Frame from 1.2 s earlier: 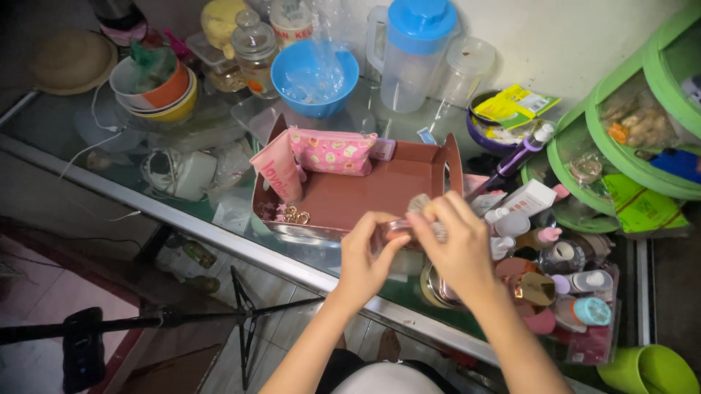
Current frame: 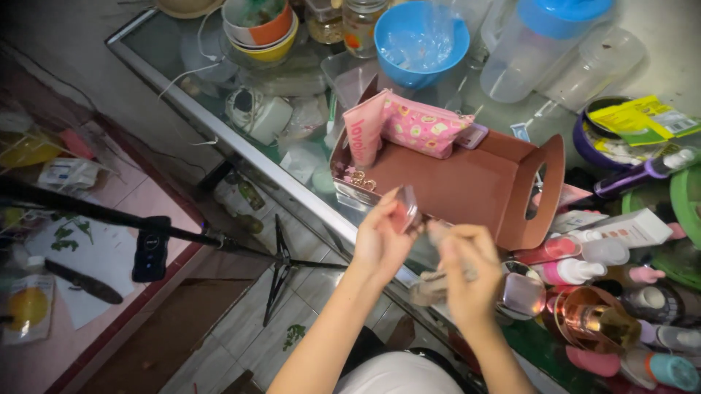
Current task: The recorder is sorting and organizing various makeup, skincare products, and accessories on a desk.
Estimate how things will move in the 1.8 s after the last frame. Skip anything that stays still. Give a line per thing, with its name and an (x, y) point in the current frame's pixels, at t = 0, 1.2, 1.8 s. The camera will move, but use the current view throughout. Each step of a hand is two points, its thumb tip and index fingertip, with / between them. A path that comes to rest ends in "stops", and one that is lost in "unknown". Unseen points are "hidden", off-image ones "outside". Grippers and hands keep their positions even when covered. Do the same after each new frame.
small pink makeup compact with clear lid: (406, 210) (457, 244) (483, 235)
crumpled grayish wiping cloth: (440, 268) (502, 265) (491, 301)
left hand: (392, 202)/(404, 193) (433, 210)/(478, 206) (467, 202)/(511, 211)
right hand: (444, 246)/(440, 235) (479, 243)/(487, 228) (473, 280)/(481, 275)

